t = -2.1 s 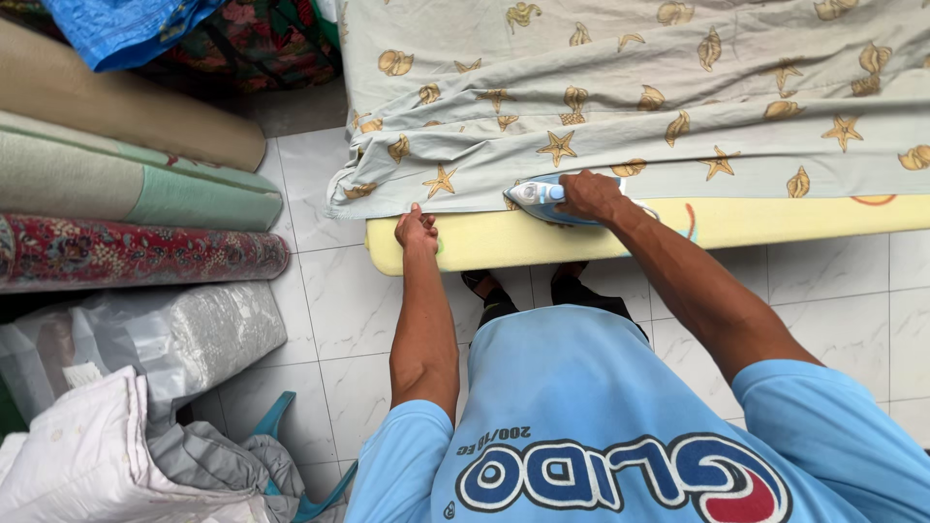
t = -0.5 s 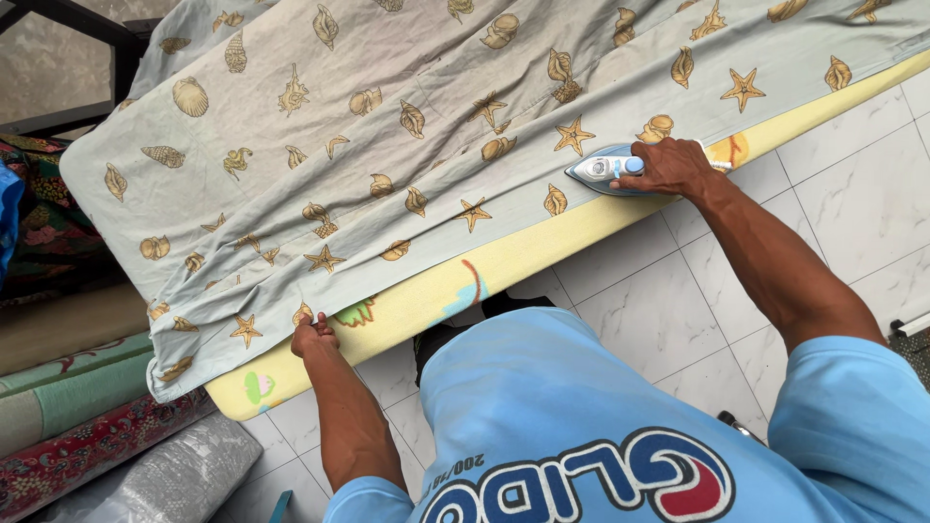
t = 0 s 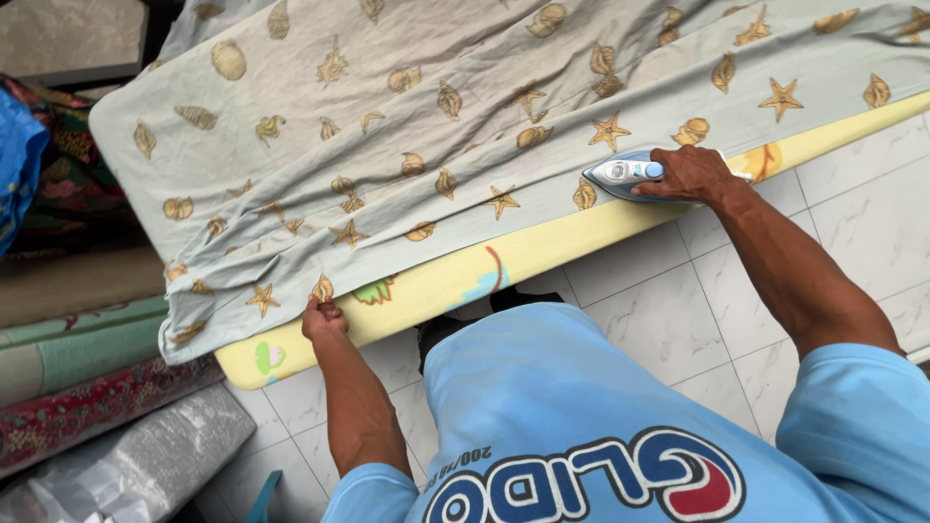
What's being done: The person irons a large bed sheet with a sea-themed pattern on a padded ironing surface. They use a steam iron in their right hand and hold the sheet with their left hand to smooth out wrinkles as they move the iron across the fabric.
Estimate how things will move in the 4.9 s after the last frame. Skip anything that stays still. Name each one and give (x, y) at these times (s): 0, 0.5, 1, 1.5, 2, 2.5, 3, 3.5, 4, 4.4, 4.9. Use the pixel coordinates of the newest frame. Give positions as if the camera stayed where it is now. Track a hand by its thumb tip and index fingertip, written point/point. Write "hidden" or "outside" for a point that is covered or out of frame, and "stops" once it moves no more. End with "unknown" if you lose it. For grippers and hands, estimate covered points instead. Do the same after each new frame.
blue and white steam iron: (636, 176) (511, 215) (379, 265) (381, 299) (503, 309) (550, 306) (592, 310) (624, 298) (673, 260) (650, 218) (745, 217)
pale seashell-patterned bed sheet: (530, 100) (554, 91) (542, 97) (534, 108) (532, 112) (556, 116) (548, 115) (552, 86) (587, 60) (538, 70) (537, 100)
left hand: (309, 293)/(316, 293) (303, 292)/(307, 296) (249, 311)/(258, 312) (218, 322)/(241, 312) (275, 345)/(284, 335) (304, 399)/(312, 390) (287, 388)/(270, 398) (371, 212)/(353, 198) (380, 171)/(371, 172) (324, 170)/(316, 171) (491, 254)/(488, 257)
right hand: (632, 194)/(660, 172) (513, 232)/(530, 207) (385, 267)/(392, 253) (391, 313)/(397, 297) (507, 322)/(524, 308) (557, 316)/(570, 294) (593, 314)/(611, 300) (621, 305)/(639, 298) (671, 266)/(689, 258) (651, 224)/(667, 217) (744, 227)/(764, 217)

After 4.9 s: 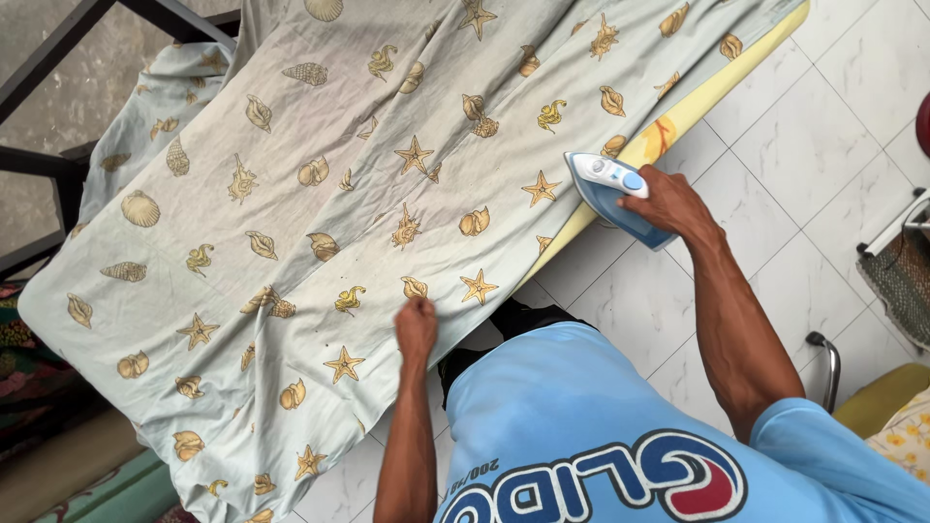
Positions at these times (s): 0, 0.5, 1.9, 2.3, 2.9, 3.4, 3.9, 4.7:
blue and white steam iron: (620, 196) (714, 170) (911, 21) outside (831, 46) (887, 15) (891, 12) (707, 131)
pale seashell-patterned bed sheet: (416, 155) (422, 138) (425, 131) (427, 138) (455, 128) (432, 132) (422, 138) (407, 149)
left hand: (428, 304)/(427, 307) (454, 322)/(461, 326) (526, 230)/(520, 232) (555, 242)/(547, 243) (604, 214)/(598, 212) (609, 199)/(609, 204) (605, 196)/(612, 202) (492, 168)/(487, 170)
right hand: (621, 206)/(637, 190) (717, 177)/(738, 167) outside outside (854, 48)/(855, 42) (918, 23)/(908, 14) (922, 13)/(913, 7) (724, 122)/(718, 118)

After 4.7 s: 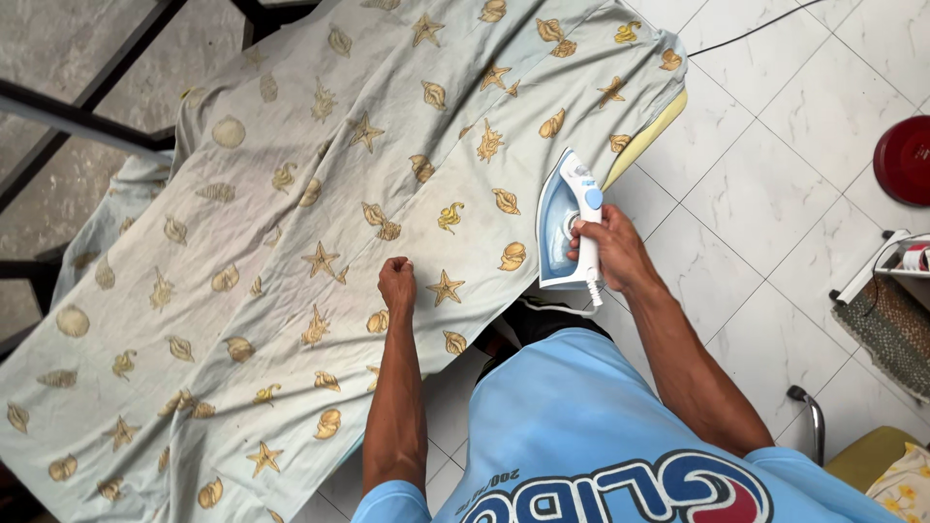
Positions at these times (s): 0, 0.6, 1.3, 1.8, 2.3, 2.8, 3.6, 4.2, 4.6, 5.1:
blue and white steam iron: (570, 228) (566, 253) (709, 286) (713, 301) (697, 258) (644, 236) (666, 254) (595, 221) (600, 197) (603, 187)
pale seashell-patterned bed sheet: (320, 260) (315, 266) (429, 226) (449, 207) (461, 214) (401, 238) (325, 241) (327, 268) (336, 279) (345, 290)
left hand: (408, 262)/(407, 262) (453, 143)/(430, 108) (674, 163)/(669, 165) (696, 164)/(693, 162) (651, 104)/(657, 94) (501, 171)/(494, 167) (538, 272)/(541, 270) (527, 308)/(521, 308) (508, 315)/(512, 327) (519, 326)/(523, 329)
right hand: (579, 222)/(582, 212) (567, 254)/(574, 249) (715, 296)/(716, 295) (720, 313)/(716, 314) (703, 270)/(700, 269) (654, 243)/(654, 239) (679, 261)/(685, 251) (596, 205)/(598, 206) (602, 178)/(602, 179) (605, 164)/(607, 169)

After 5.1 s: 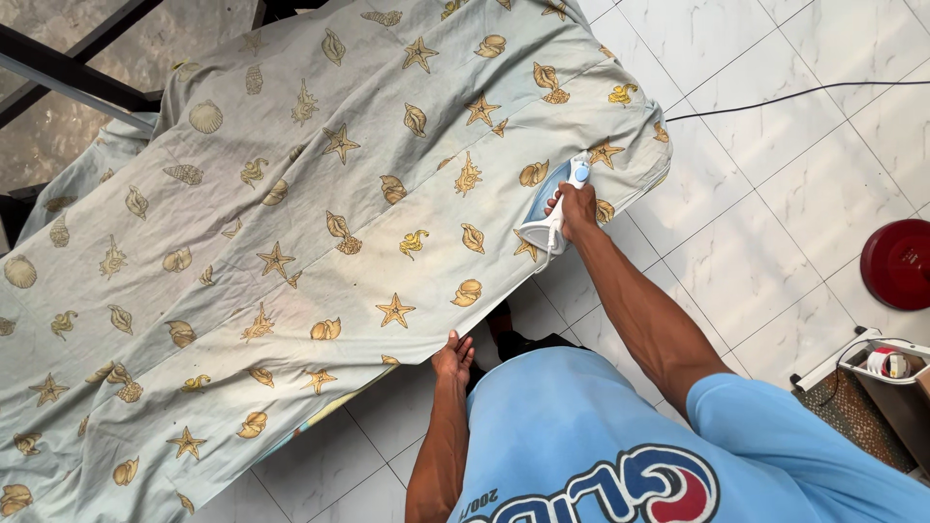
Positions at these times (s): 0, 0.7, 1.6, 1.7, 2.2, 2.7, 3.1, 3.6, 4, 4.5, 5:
blue and white steam iron: (555, 206) (575, 176) (578, 159) (579, 158) (574, 155) (561, 165) (571, 150) (565, 143) (588, 141) (586, 176) (519, 259)
pale seashell-patterned bed sheet: (275, 260) (281, 254) (281, 254) (282, 251) (279, 256) (285, 251) stops
left hand: (454, 326)/(459, 331) (451, 332)/(454, 333) (453, 336)/(458, 340) (453, 336)/(457, 339) (452, 337)/(457, 340) (437, 338)/(444, 340) (435, 341)/(444, 341) (437, 340)/(447, 340) (437, 339)/(446, 339) (439, 340)/(446, 341) (433, 345)/(438, 342)
right hand: (560, 184)/(562, 190) (575, 154)/(576, 163) (578, 140)/(577, 151) (580, 137)/(580, 149) (573, 139)/(576, 150) (560, 155)/(566, 166) (570, 138)/(581, 145) (568, 137)/(577, 133) (595, 133)/(606, 131) (591, 170)/(600, 163) (534, 262)/(533, 250)

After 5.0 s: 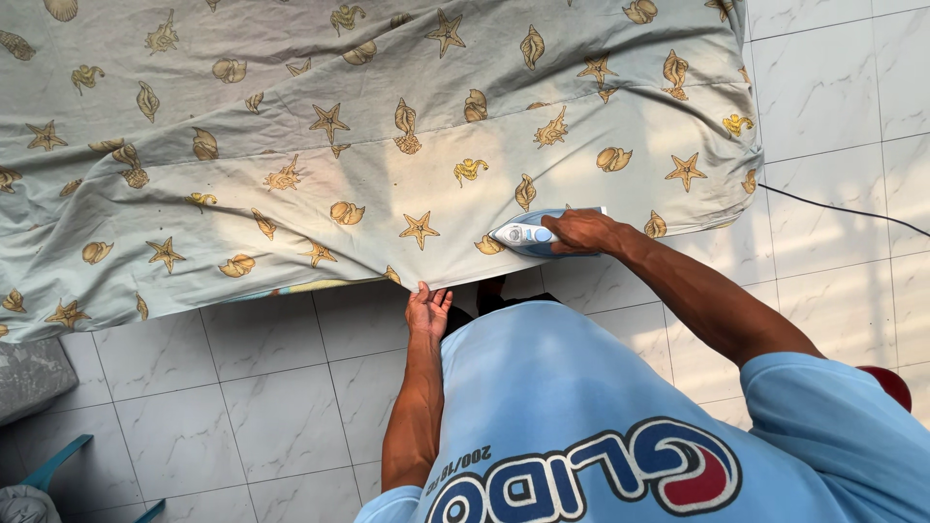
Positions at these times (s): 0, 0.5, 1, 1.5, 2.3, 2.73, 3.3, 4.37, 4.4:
blue and white steam iron: (543, 234) (587, 201) (556, 189) (594, 127) (658, 185) (625, 205) (701, 189) (587, 195) (585, 198)
pale seashell-patterned bed sheet: (328, 121) (329, 120) (333, 118) (336, 122) (348, 129) (355, 129) (353, 129) stops
left hand: (420, 277)/(426, 276) (419, 276)/(428, 276) (419, 277)/(427, 276) (425, 278)/(433, 277) (412, 288)/(408, 280) (405, 287)/(401, 281) (457, 271)/(455, 271) (441, 271)/(440, 279) (440, 271)/(440, 278)
right hand: (556, 244)/(561, 232) (606, 214)/(607, 194) (568, 193)/(566, 178) (601, 123)/(606, 107) (677, 190)/(673, 173) (648, 209)/(645, 191) (721, 192)/(718, 178) (598, 185)/(606, 195) (596, 185)/(603, 194)

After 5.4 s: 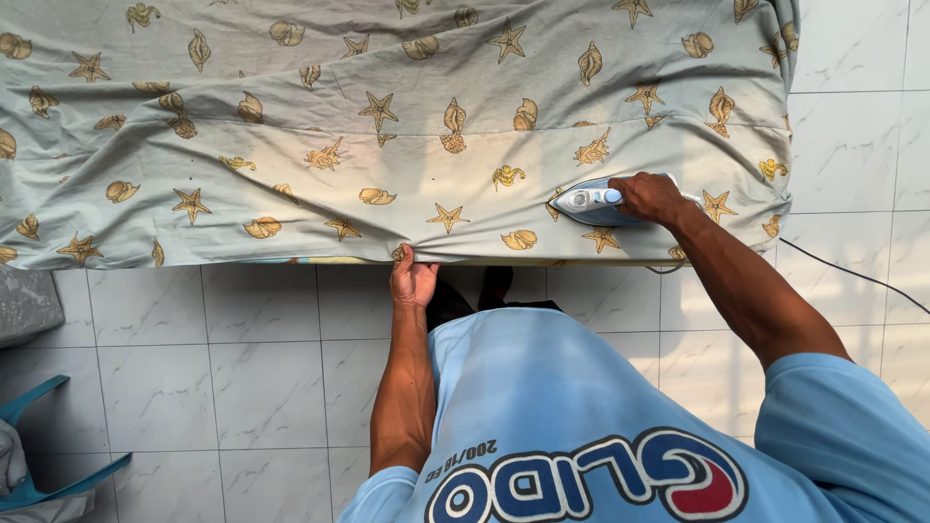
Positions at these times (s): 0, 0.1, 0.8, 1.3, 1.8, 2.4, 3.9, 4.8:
blue and white steam iron: (602, 202) (611, 187) (636, 171) (612, 187) (606, 169) (615, 168) (602, 178) (627, 238)
pale seashell-patterned bed sheet: (378, 109) (379, 106) (388, 115) (376, 118) (384, 112) (386, 113) (402, 115) (409, 114)
left hand: (406, 247)/(407, 237) (403, 247)/(406, 236) (398, 259)/(403, 251) (371, 251)/(380, 236) (374, 259)/(380, 251) (366, 262)/(367, 254) (401, 270)/(395, 276) (383, 277)/(385, 272)
right hand: (620, 207)/(617, 193) (625, 189)/(623, 177) (648, 173)/(649, 161) (630, 188)/(628, 177) (619, 169)/(617, 159) (630, 170)/(628, 159) (616, 184)/(617, 172) (649, 244)/(647, 238)

